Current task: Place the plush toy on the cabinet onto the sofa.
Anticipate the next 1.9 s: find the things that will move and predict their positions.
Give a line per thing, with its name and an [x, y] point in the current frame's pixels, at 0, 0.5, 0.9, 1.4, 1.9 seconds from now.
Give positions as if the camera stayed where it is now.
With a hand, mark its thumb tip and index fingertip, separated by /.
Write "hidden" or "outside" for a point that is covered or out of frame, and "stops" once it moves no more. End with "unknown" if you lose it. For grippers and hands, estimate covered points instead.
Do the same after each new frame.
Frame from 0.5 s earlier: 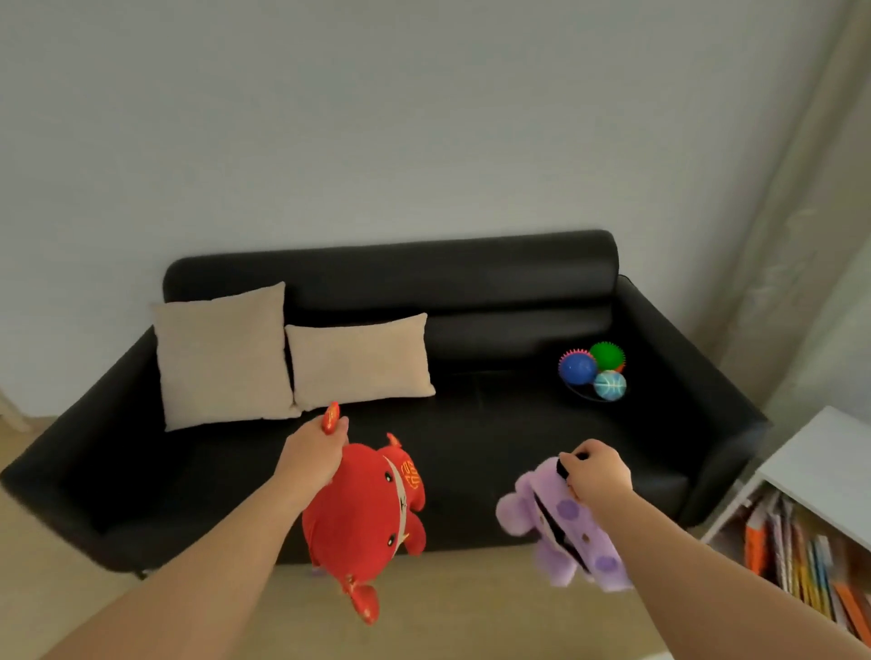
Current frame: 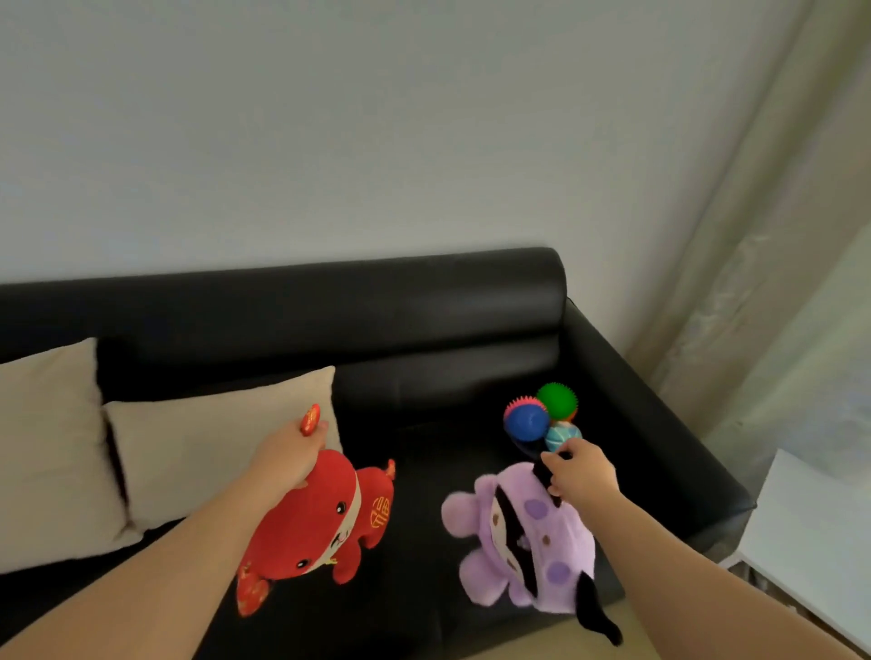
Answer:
red plush toy: [316, 520] [386, 413] [390, 383] [399, 384] [405, 385]
purple plush toy: [524, 540] [489, 406] [462, 379] [447, 386] [454, 393]
left hand: [318, 418]/[318, 447] [372, 361]/[374, 375] [395, 368]/[389, 373] [408, 396]/[372, 368] [396, 389]/[391, 366]
right hand: [544, 451]/[547, 457] [507, 375]/[511, 381] [463, 365]/[468, 372] [449, 380]/[446, 360] [464, 387]/[460, 372]

